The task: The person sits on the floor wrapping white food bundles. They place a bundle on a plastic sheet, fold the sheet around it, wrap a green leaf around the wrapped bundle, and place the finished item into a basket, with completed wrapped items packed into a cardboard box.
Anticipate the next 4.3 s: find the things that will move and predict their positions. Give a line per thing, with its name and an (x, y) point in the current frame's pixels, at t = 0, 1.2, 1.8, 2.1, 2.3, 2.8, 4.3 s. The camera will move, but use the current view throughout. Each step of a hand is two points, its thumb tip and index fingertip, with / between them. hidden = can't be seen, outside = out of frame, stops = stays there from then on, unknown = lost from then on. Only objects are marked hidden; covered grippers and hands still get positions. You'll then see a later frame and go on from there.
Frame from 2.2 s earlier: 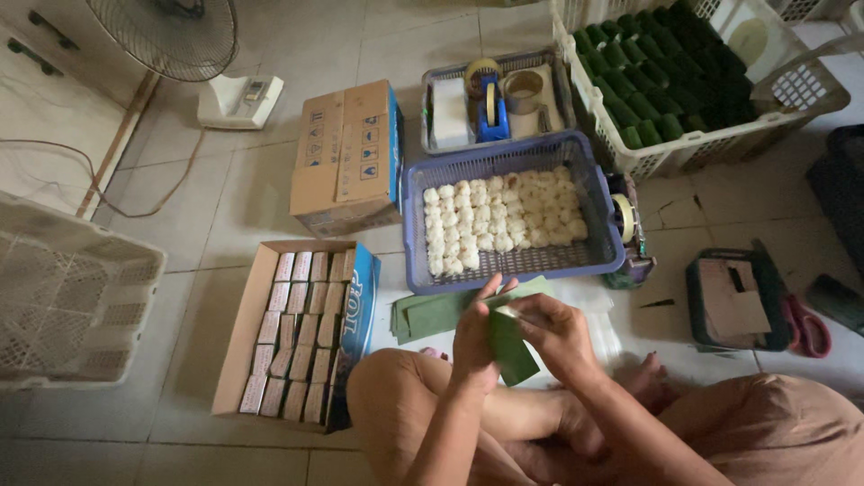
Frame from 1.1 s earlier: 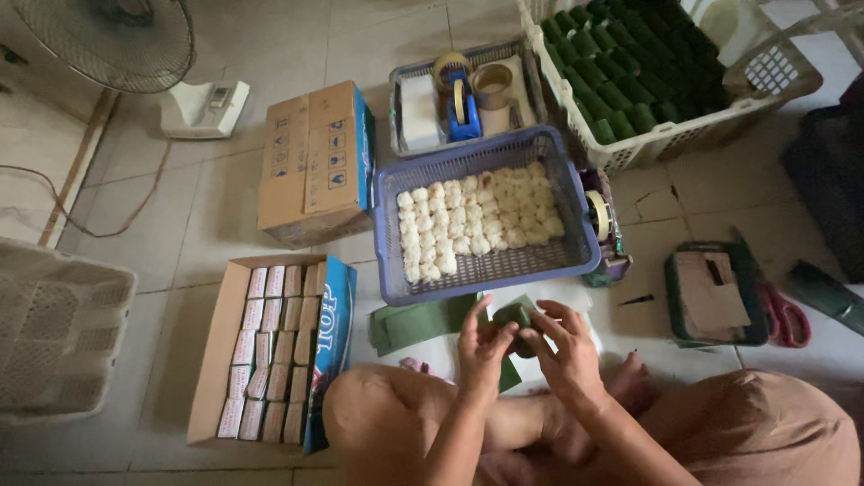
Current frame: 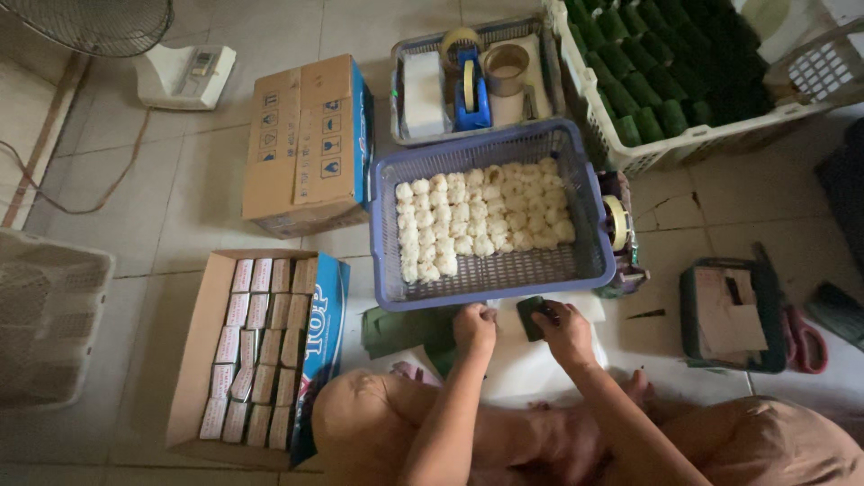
green leaf-wrapped packet: (535, 317) (527, 348) (537, 338) (516, 347) (525, 348) (521, 348) (525, 355)
pink paper label: hidden hidden hidden hidden hidden (718, 295) (551, 404)
clear plastic wrapper: (502, 313) (527, 356) (538, 336) (519, 348) (528, 349) (523, 350) (526, 357)
left hand: (496, 304)/(491, 310) (513, 356)/(504, 324) (553, 345)/(533, 310) (529, 343)/(523, 326) (533, 347)/(522, 320) (536, 354)/(522, 318) (542, 361)/(527, 327)
right hand: (536, 314)/(545, 302) (541, 350)/(546, 335) (560, 343)/(556, 336) (668, 309)/(669, 305) (713, 317)/(724, 315) (716, 313)/(721, 320) (579, 385)/(574, 378)

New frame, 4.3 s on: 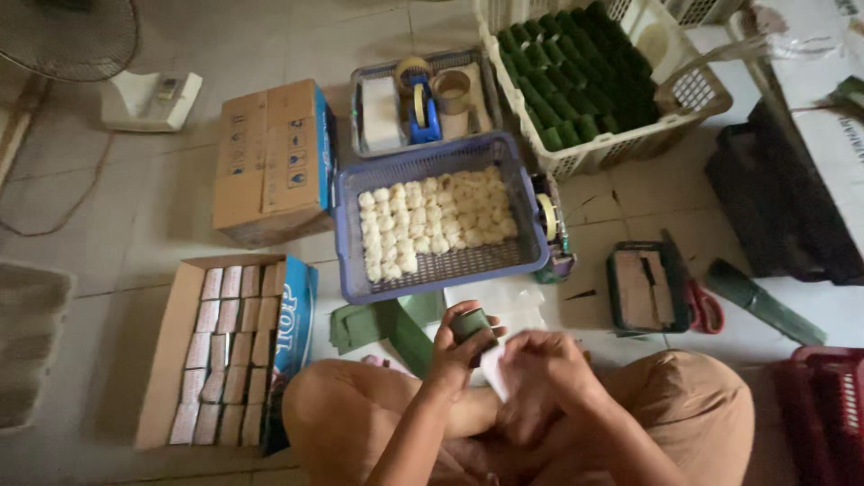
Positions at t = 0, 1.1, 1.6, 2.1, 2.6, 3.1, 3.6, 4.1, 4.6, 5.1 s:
green leaf-wrapped packet: (473, 331) (463, 320) (498, 327) (496, 316) (491, 312) (470, 341) (283, 310) (262, 275) hidden hidden
green leaf wrapper: hidden hidden hidden hidden hidden hidden hidden hidden (409, 331) (390, 318)
pink paper label: (495, 370) (463, 314) hidden hidden hidden hidden hidden hidden hidden hidden
clear plastic wrapper: (473, 331) (463, 320) (498, 327) (496, 316) (491, 312) (470, 341) (294, 300) hidden hidden hidden
left hand: (486, 334)/(474, 307) (468, 327)/(462, 307) (487, 319)/(486, 313) (488, 317)/(483, 310) (489, 327)/(487, 320) (477, 349)/(469, 335) (299, 298)/(284, 300) (280, 270)/(264, 271) (432, 323)/(402, 332) (356, 312)/(357, 312)
right hand: (518, 352)/(514, 346) (487, 345)/(478, 316) (563, 254)/(562, 253) (560, 274)/(563, 270) (515, 306)/(516, 285) (493, 337)/(482, 322) (420, 337)/(414, 294) (472, 347)/(472, 325) (510, 348)/(509, 341) (516, 343)/(516, 337)

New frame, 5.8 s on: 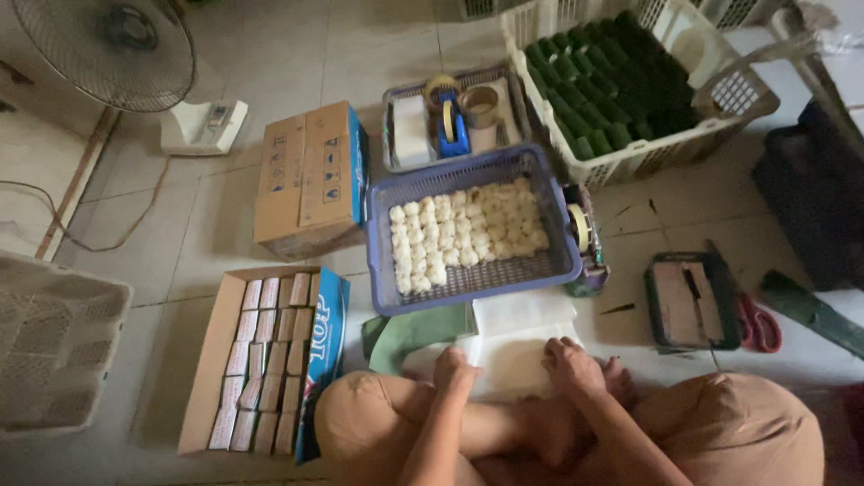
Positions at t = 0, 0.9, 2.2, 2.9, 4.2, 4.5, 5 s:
translucent plastic sheet: (497, 362) (485, 351) (426, 250) (501, 295) (480, 319) (501, 325) (486, 331)
white food bundle: (437, 275) (437, 275) (441, 278) (510, 303) (481, 328) (500, 332) (494, 341)
left hand: (484, 368)/(460, 351) (433, 326)/(433, 323) (443, 290)/(440, 273) (485, 310)/(482, 303) (495, 342)/(481, 309) (509, 347)/(508, 313) (500, 335)/(507, 325)
right hand: (545, 358)/(549, 350) (514, 365)/(504, 347) (511, 371)/(510, 363) (509, 320)/(520, 286) (500, 367)/(513, 318) (505, 360)/(519, 328) (502, 359)/(512, 321)

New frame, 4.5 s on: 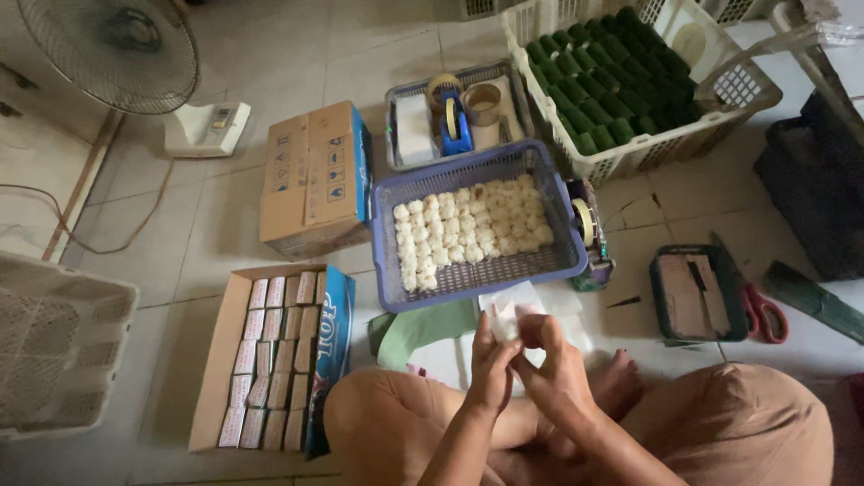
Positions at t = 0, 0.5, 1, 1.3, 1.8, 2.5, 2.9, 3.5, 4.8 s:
green leaf wrapper: (421, 327) (421, 327) (421, 327) (422, 324) (470, 371) (499, 339) (504, 339) (510, 335) (527, 307)
translucent plastic sheet: (508, 317) (494, 327) (510, 336) (512, 330) (498, 359) hidden hidden hidden hidden
white food bundle: (506, 325) (502, 336) (519, 345) (526, 335) (505, 360) hidden hidden hidden hidden
clear plastic wrapper: hidden hidden (529, 305) (529, 305) (529, 305) hidden hidden hidden (499, 317)
left hand: (516, 339)/(514, 306) (506, 330)/(512, 319) (432, 353)/(398, 336) (403, 345)/(398, 344) (459, 327)/(499, 324) (460, 323)/(498, 307) (484, 320)/(501, 307) (506, 336)/(494, 298) (482, 315)/(480, 315)
right hand: (512, 353)/(525, 321) (508, 353)/(518, 315) (526, 342)/(515, 331) (526, 343)/(521, 324) (511, 363)/(497, 344) (514, 353)/(505, 335) (515, 341)/(514, 319) (525, 336)/(523, 320) (529, 309)/(537, 295)

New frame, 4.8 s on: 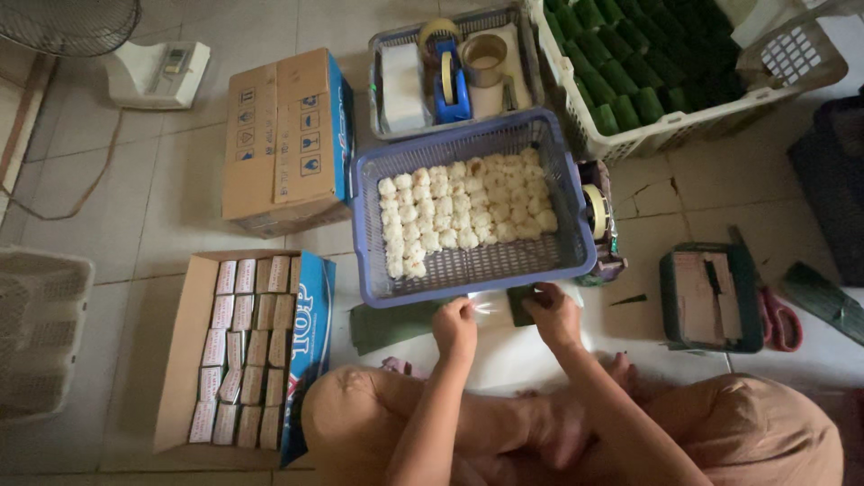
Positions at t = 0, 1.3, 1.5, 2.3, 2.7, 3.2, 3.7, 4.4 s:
green leaf wrapper: (524, 304) (507, 333) (498, 347) (497, 348) (464, 352) (483, 353) (494, 345) (494, 348)
pink paper label: hidden hidden hidden (691, 269) (713, 283) (546, 367) (495, 340) (490, 344)
clear plastic wrapper: (491, 308) (509, 340) (501, 352) (502, 358) (463, 360) (481, 362) (495, 353) (494, 355)
left hand: (473, 302)/(470, 302) (520, 336)/(508, 312) (511, 342)/(500, 319) (506, 346)/(490, 316) (470, 349)/(453, 322) (488, 352)/(470, 317) (507, 352)/(488, 315) (493, 343)/(490, 326)
right hand: (524, 298)/(533, 282) (531, 338)/(528, 325) (548, 333)/(541, 323) (692, 292)/(700, 299) (697, 293)/(718, 295) (569, 350)/(562, 344) (522, 354)/(522, 341) (521, 369)/(503, 334)

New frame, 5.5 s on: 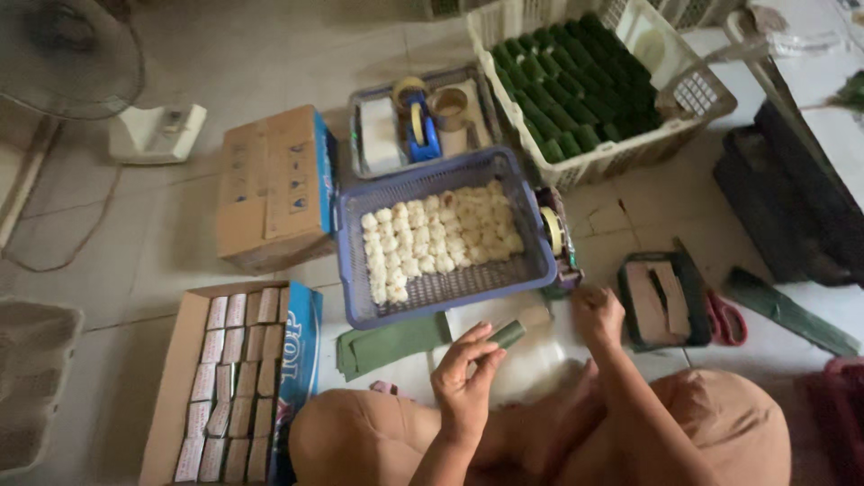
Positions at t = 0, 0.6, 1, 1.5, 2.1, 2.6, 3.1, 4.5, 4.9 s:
green leaf wrapper: (502, 336) (478, 351) (436, 362) (241, 310) (246, 301) hidden hidden hidden hidden
pink paper label: hidden hidden (439, 363) (241, 307) hidden hidden hidden hidden hidden
translucent plastic sheet: hidden hidden hidden hidden (498, 366) (499, 364) (497, 367) (391, 276) (389, 278)
clear plastic wrapper: (502, 336) (478, 351) (436, 362) (241, 310) hidden hidden hidden hidden hidden
left hand: (500, 352)/(491, 344) (477, 364)/(466, 355) (437, 378)/(416, 356) (262, 311)/(238, 318) (292, 289)/(269, 293) (531, 375)/(533, 368) (517, 368)/(505, 370) (402, 288)/(403, 288) (404, 286)/(406, 294)
right hand: (575, 288)/(577, 284) (489, 357)/(489, 338) (456, 361)/(448, 339) (432, 362)/(431, 321) (526, 353)/(530, 336) (574, 328)/(571, 319) (558, 323)/(556, 311) (513, 362)/(511, 354) (509, 368)/(507, 359)

